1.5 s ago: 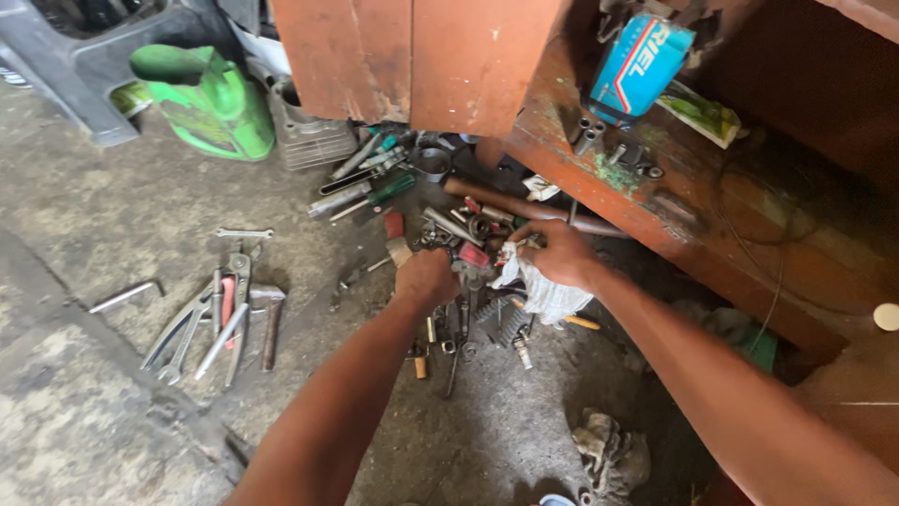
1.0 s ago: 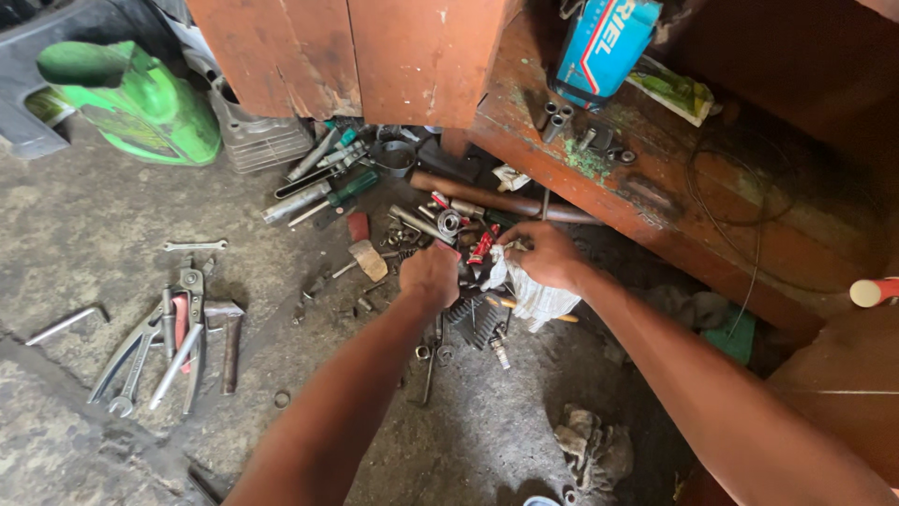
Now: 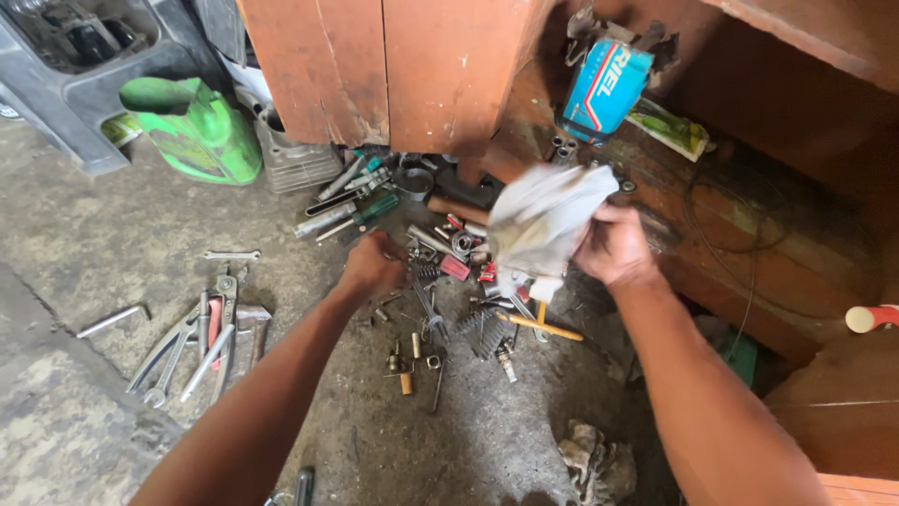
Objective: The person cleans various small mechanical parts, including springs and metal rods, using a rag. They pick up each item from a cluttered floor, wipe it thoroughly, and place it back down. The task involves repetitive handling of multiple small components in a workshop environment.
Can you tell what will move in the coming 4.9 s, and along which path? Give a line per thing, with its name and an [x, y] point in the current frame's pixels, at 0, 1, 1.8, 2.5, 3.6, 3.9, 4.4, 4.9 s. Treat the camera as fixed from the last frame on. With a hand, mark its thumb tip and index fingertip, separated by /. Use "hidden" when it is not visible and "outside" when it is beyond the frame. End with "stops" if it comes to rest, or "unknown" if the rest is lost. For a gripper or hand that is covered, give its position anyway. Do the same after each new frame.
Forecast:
dirty white rag: [541, 225] [482, 263] [485, 254] [469, 261] [430, 264] [443, 275] [451, 268] [455, 262]
large open-end wrench: hidden [454, 196] hidden hidden [405, 209] [400, 215] [422, 204] [403, 208]
left hand: [404, 274]/[400, 262] [468, 196]/[459, 196] [450, 240]/[445, 244] [449, 229]/[449, 236] [392, 209]/[394, 205] [378, 200]/[383, 205] [428, 245]/[422, 247] [420, 218]/[430, 221]
right hand: [577, 196]/[560, 191] [488, 212]/[475, 225] [485, 213]/[468, 222] [461, 236]/[456, 229] [434, 244]/[417, 233] [440, 262]/[429, 252] [444, 257]/[445, 249] [453, 249]/[442, 237]

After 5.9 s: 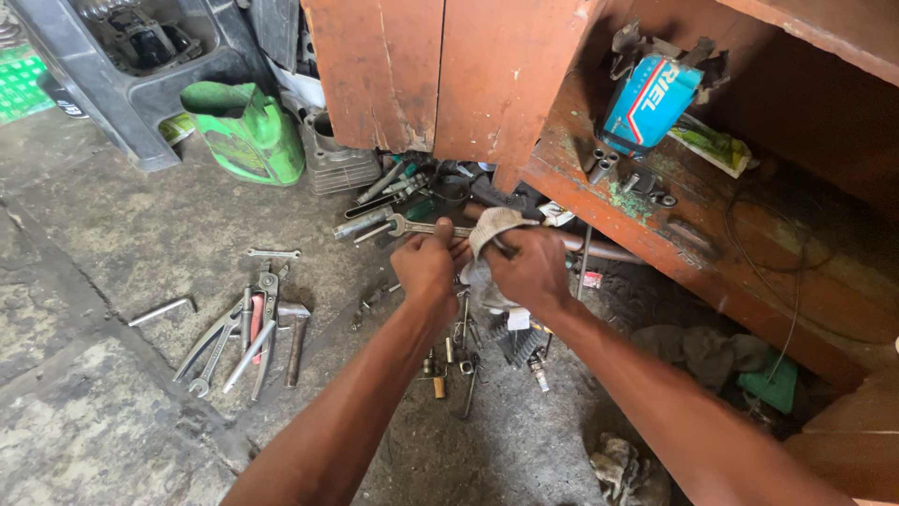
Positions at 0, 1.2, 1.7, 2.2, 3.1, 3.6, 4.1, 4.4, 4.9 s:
dirty white rag: [492, 253] [495, 292] [496, 270] [499, 267] [503, 284] [511, 254] [512, 259] [509, 248] [509, 252]
large open-end wrench: [438, 229] [493, 270] [481, 270] [462, 283] [270, 302] stops
green-handled screwdriver: [414, 211] [414, 211] [414, 211] [414, 211] [414, 211] [414, 211] [425, 190] [479, 190] [474, 211]
left hand: [444, 220]/[452, 232] [462, 289]/[463, 286] [484, 273]/[478, 286] [473, 285]/[471, 297] [323, 276]/[314, 260] [402, 239]/[392, 223] [420, 220]/[411, 203] [483, 213]/[491, 209] [480, 211]/[481, 217]
right hand: [484, 244]/[493, 245] [498, 280]/[484, 263] [502, 244]/[502, 227] [511, 248]/[507, 230] [527, 261]/[504, 235] [534, 211]/[520, 220] [525, 218]/[510, 227] [528, 203]/[501, 212] [538, 195]/[524, 211]

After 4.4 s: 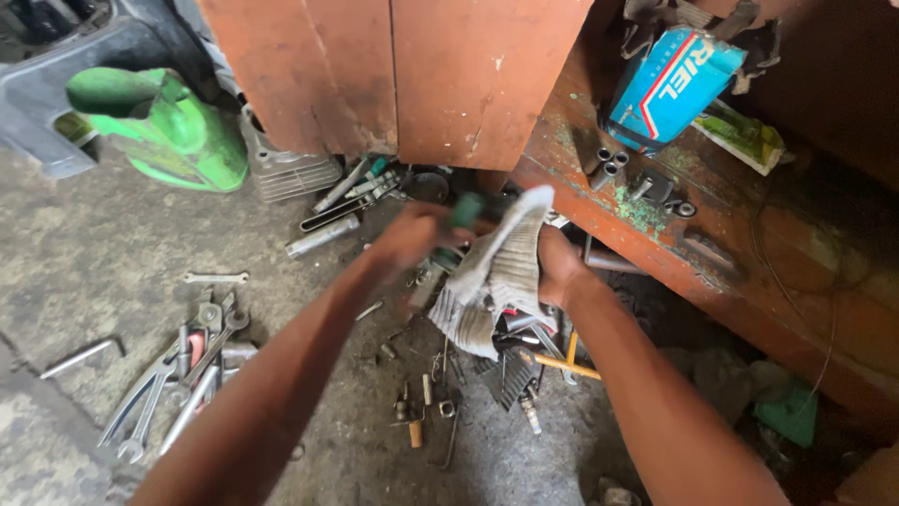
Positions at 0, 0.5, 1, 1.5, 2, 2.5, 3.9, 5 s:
dirty white rag: [496, 274] [496, 286] [478, 293] [491, 305] [508, 335] [466, 328] [482, 300] [515, 290]
green-handled screwdriver: [457, 222] [449, 246] [441, 180] [440, 193] [326, 231] [413, 231] [375, 227] [516, 312]
left hand: [464, 239]/[474, 230] [460, 242]/[461, 246] [455, 182]/[461, 182] [449, 183]/[470, 181] [294, 216]/[314, 210] [413, 216]/[434, 213] [415, 255]/[429, 263] [498, 305]/[505, 331]
right hand: [518, 219]/[486, 231] [530, 219]/[513, 236] [482, 253]/[477, 242] [488, 247]/[481, 242] [511, 289]/[504, 301] [470, 291]/[455, 287] [498, 267]/[496, 250] [537, 241]/[533, 235]

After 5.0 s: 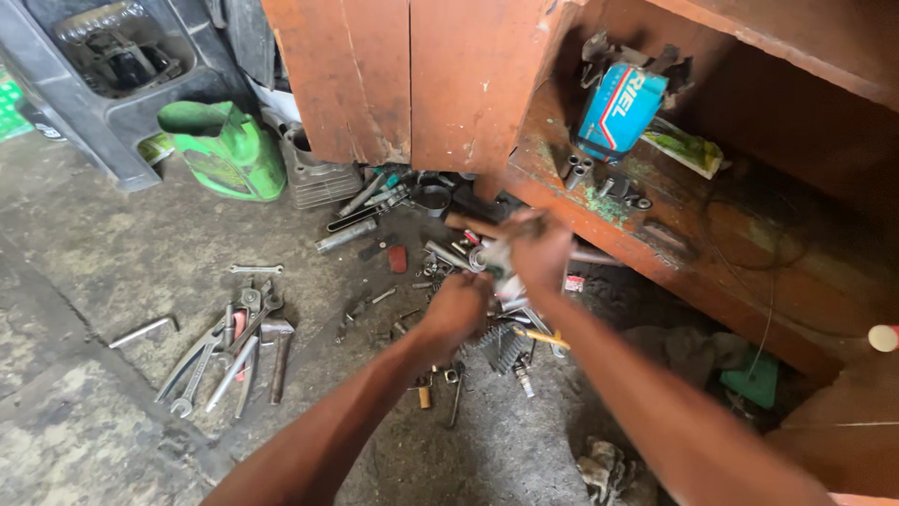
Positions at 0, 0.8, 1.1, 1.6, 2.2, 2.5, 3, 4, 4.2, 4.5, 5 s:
dirty white rag: [501, 264] [484, 256] [475, 273] [503, 268] [594, 309] [553, 350] [538, 336] [503, 339] [510, 331] [497, 315] [482, 312]
green-handled screwdriver: [500, 274] [503, 272] [512, 248] [501, 277] [255, 293] [227, 303] stops
small thin metal bit: hidden hidden hidden hidden hidden hidden [422, 286] [471, 295] [477, 293] [468, 280] [457, 268]
left hand: [487, 274]/[494, 295] [501, 298]/[499, 311] [497, 302]/[502, 313] [479, 289]/[472, 310] [261, 327]/[243, 332] [313, 316]/[300, 311] [415, 311]/[419, 304] [481, 284]/[475, 294] [482, 301]/[482, 301] [472, 289]/[476, 292] [459, 269]/[461, 266]
right hand: [519, 223]/[515, 219] [510, 231]/[489, 247] [503, 222]/[515, 230] [542, 204]/[540, 221] [569, 286]/[554, 265] [511, 325]/[512, 309] [498, 346]/[498, 329] [485, 323]/[477, 243] [489, 322]/[484, 242] [491, 301]/[486, 254] [471, 284]/[454, 276]

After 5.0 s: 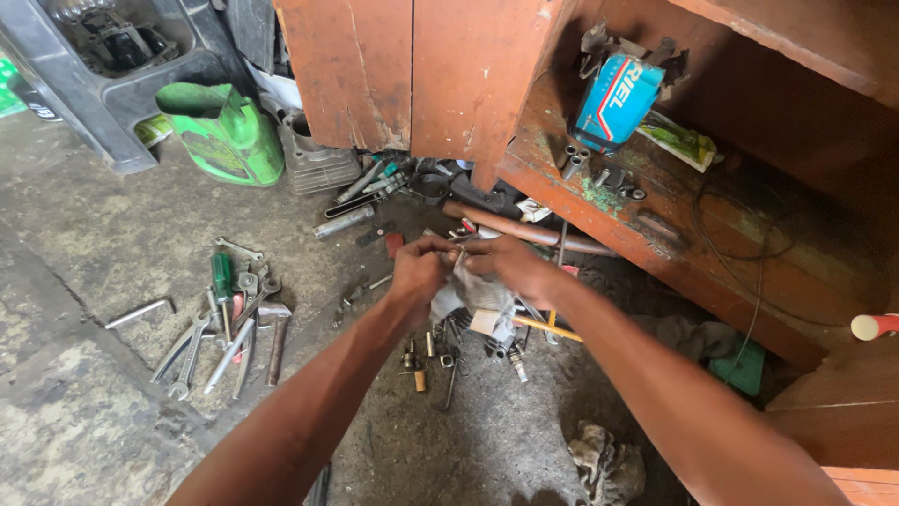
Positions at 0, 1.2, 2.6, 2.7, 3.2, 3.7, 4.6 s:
dirty white rag: [478, 295] [504, 288] [479, 298] [480, 300] [517, 287] [551, 265] [534, 293]
small thin metal bit: [454, 253] [405, 237] [450, 262] [452, 263] [329, 240] hidden hidden
left hand: [455, 253]/[458, 251] [422, 238]/[423, 242] [450, 283]/[450, 259] [448, 278]/[452, 257] [332, 248]/[330, 238] [282, 297]/[292, 283] [387, 288]/[375, 282]
right hand: [468, 267]/[451, 259] [505, 263]/[503, 252] [465, 273]/[470, 272] [469, 268]/[468, 275] [537, 241]/[522, 243] [554, 247]/[547, 238] [547, 286]/[535, 275]

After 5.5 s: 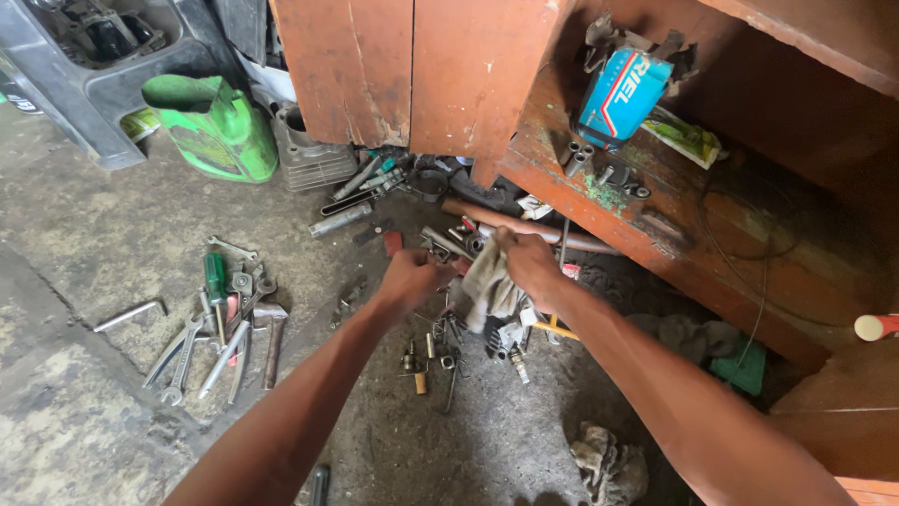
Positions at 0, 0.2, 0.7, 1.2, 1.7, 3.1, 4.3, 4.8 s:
dirty white rag: [492, 284] [493, 272] [474, 278] [507, 262] [543, 283] [545, 293] [491, 268] [514, 264]
short silver metal rod: [442, 267] [447, 265] [435, 283] [357, 285] hidden hidden hidden hidden
slim metal pin: hidden hidden hidden hidden hidden [440, 266] [471, 250] [442, 266]
left hand: [457, 267]/[442, 281] [453, 264]/[446, 278] [421, 243]/[460, 258] [364, 281]/[370, 286] [313, 292]/[309, 277] [425, 277]/[425, 248] [455, 254]/[456, 255] [420, 274]/[424, 267]
right hand: [500, 234]/[493, 252] [490, 254]/[474, 227] [452, 224]/[441, 207] [531, 212]/[515, 220] [569, 222]/[571, 231] [559, 257]/[553, 259] [498, 241]/[483, 229] [513, 234]/[504, 227]

